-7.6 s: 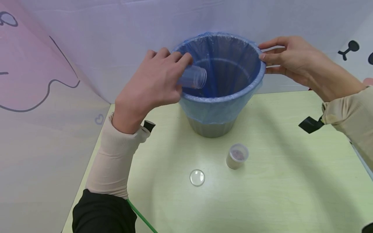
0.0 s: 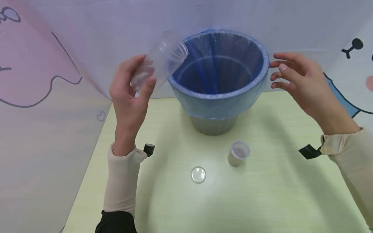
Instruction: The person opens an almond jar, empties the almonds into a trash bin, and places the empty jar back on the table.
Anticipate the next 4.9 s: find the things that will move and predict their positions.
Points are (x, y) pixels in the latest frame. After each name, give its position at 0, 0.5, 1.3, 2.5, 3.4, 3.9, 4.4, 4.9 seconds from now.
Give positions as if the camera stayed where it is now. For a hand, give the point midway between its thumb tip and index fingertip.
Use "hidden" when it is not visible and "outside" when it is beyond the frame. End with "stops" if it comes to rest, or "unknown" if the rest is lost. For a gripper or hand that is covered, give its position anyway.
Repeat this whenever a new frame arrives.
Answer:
empty clear plastic jar: (160, 63) (144, 95) (150, 129) (165, 147) (165, 148) (162, 148) stops
frosted white jar lid: (241, 150) (241, 150) (241, 150) (241, 150) (240, 149) (239, 146) (235, 148) (228, 149)
left hand: (151, 66) (144, 97) (153, 132) (164, 148) (162, 144) (158, 140) (167, 140) (193, 148)
right hand: (277, 63) (275, 91) (262, 134) (239, 156) (237, 155) (237, 152) (236, 155) (233, 154)

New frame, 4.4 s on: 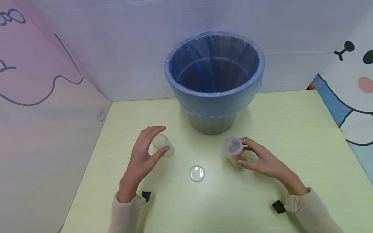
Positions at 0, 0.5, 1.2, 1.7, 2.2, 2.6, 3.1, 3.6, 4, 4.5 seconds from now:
clear jar of almonds: (235, 151) (233, 150) (227, 151) (225, 150) (223, 151) (224, 150) (223, 150) (223, 149) (226, 150) (226, 157)
frosted white jar lid: (233, 146) (226, 146) (217, 149) (214, 149) (210, 149) (211, 148) (211, 147) (210, 145) (213, 146) (217, 152)
left hand: (167, 139) (191, 146) (214, 152) (215, 151) (211, 151) (212, 152) (212, 150) (212, 148) (218, 146) (221, 150)
right hand: (234, 153) (231, 153) (224, 153) (221, 153) (219, 153) (220, 154) (218, 153) (219, 151) (222, 153) (220, 160)

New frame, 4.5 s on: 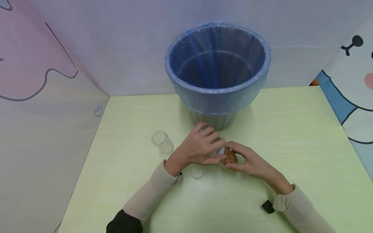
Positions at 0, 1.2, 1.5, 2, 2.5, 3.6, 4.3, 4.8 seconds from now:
frosted white jar lid: (220, 151) (220, 144) (219, 143) (217, 140) (220, 146) (218, 148) (215, 148) (216, 145)
left hand: (223, 149) (216, 139) (212, 139) (217, 138) (224, 145) (217, 147) (217, 147) (214, 145)
right hand: (221, 158) (219, 151) (220, 149) (221, 149) (223, 152) stops

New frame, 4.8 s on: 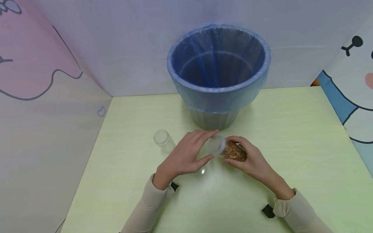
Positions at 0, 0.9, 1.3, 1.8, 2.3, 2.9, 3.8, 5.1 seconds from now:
clear jar of almonds: (231, 150) (230, 152) (230, 152) (231, 153) (233, 152) (234, 153) (234, 155) (270, 135)
frosted white jar lid: (217, 144) (215, 147) (215, 148) (215, 148) (213, 146) (210, 145) (204, 146) (206, 147)
left hand: (215, 144) (220, 149) (216, 148) (219, 150) (216, 146) (211, 146) (202, 147) (180, 106)
right hand: (226, 151) (224, 153) (224, 154) (225, 154) (228, 154) (231, 154) (232, 156) (266, 138)

